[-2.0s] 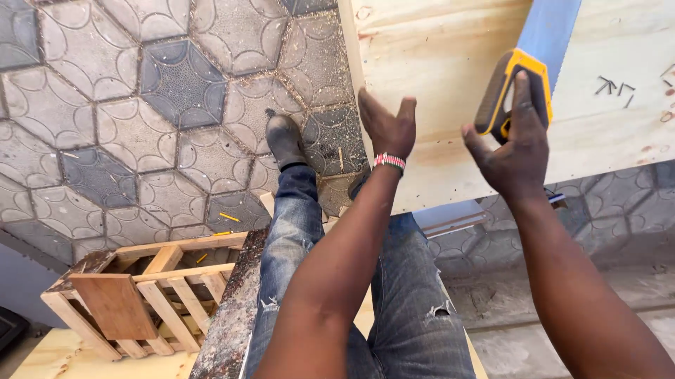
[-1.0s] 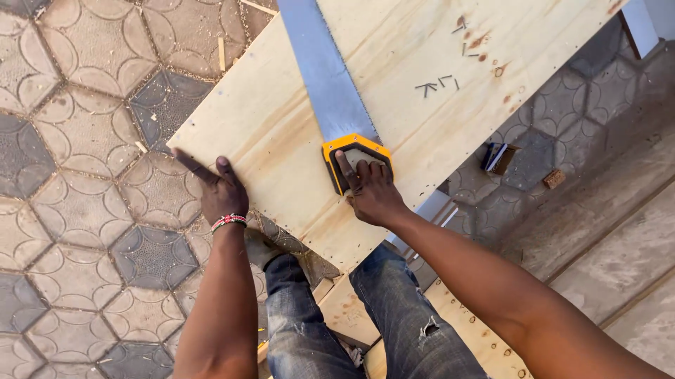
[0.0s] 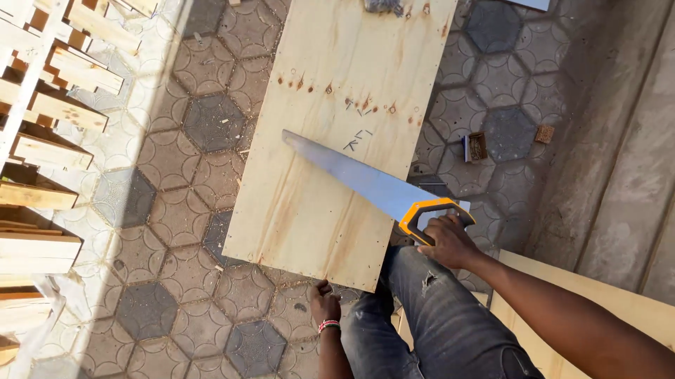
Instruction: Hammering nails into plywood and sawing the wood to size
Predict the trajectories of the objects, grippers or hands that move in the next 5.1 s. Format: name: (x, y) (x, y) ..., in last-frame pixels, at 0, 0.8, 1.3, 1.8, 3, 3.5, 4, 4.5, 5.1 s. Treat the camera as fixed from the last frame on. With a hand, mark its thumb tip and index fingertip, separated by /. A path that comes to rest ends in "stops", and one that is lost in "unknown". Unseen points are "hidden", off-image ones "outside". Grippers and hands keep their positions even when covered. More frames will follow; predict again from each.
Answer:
hand saw with yellow and black handle: (385, 193) (543, 143) (518, 102) (518, 102) hidden hidden hidden hidden hidden
clear plastic bag of nails: (383, 5) (383, 5) (383, 5) (383, 5) (383, 5) (383, 5) outside (412, 2) (414, 39)
small group of loose nails: (356, 140) (356, 140) (360, 139) hidden hidden (366, 78) (385, 69) (404, 60) (404, 60)
left hand: (334, 293)/(326, 281) (366, 201)/(363, 207) (343, 159)/(333, 171) (341, 138)/(339, 140) (352, 107)/(350, 108) (361, 95)/(360, 95) (395, 33)/(391, 31) outside/(392, 12) (420, 31)/(407, 37)
right hand: (418, 251)/(429, 246) (542, 144)/(543, 157) (564, 127)/(567, 136) (525, 37)/(521, 51) outside outside (389, 2)/outside outside/(402, 4) outside

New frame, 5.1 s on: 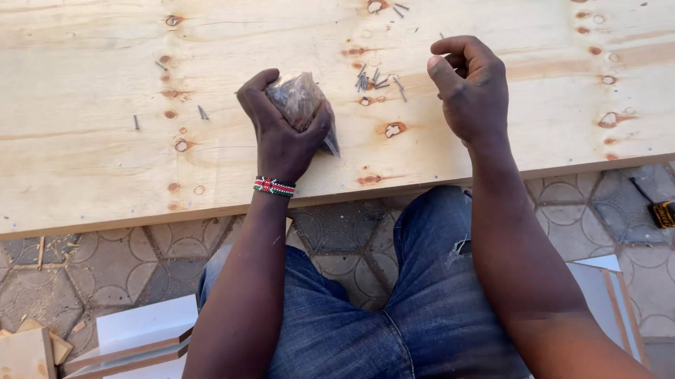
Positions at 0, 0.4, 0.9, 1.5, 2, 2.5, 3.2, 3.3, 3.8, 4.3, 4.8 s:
clear plastic bag of nails: (298, 103) (302, 99) (312, 99) stops
bunch of steel nails: (370, 80) (370, 80) (370, 80) (370, 80) (370, 80) (370, 80) (370, 80) (370, 80) (370, 80) (370, 80) (361, 69)
pair of steel nails: (400, 9) (400, 9) (400, 9) (400, 9) (400, 9) (402, 7) (387, 32) (385, 36) hidden hidden hidden
single steel nail: (442, 37) (442, 33) (399, 51) (322, 82) hidden hidden hidden hidden hidden hidden hidden
left hand: (322, 110)/(277, 76) (326, 103)/(282, 74) (346, 109)/(287, 71) (353, 107)/(286, 81) (349, 105)/(288, 80) (354, 106)/(290, 80) (353, 104)/(290, 77) (353, 104)/(290, 77) (346, 103)/(290, 78) (354, 106)/(291, 77) (353, 105)/(292, 78)
right hand: (434, 63)/(430, 52) (448, 42)/(455, 39) (456, 45)/(463, 54) (329, 62)/(336, 61) (333, 87)/(323, 86) (407, 14)/(412, 18) (408, 29)/(416, 29) (391, 32)/(392, 28) (327, 82)/(320, 82) (362, 81)/(415, 65) (371, 84)/(372, 45)

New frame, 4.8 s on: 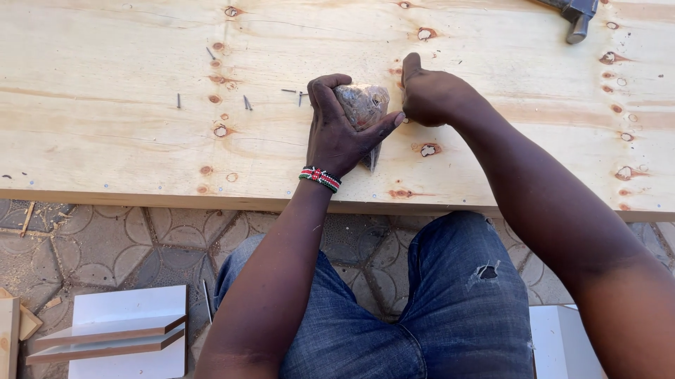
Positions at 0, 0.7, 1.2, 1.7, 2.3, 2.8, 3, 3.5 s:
bunch of steel nails: (408, 85) (409, 62) (382, 90) hidden hidden hidden hidden hidden
left hand: (399, 120)/(345, 84) (399, 119)/(345, 84) (393, 119)/(346, 84) (384, 119)/(345, 84) stops
right hand: (409, 103)/(415, 68) (410, 59)/(408, 46) (393, 81)/(389, 77) (376, 87)/(368, 85) (383, 88)/(374, 82) (383, 90)/(370, 86) (384, 88)/(363, 85) (376, 90)/(369, 81)

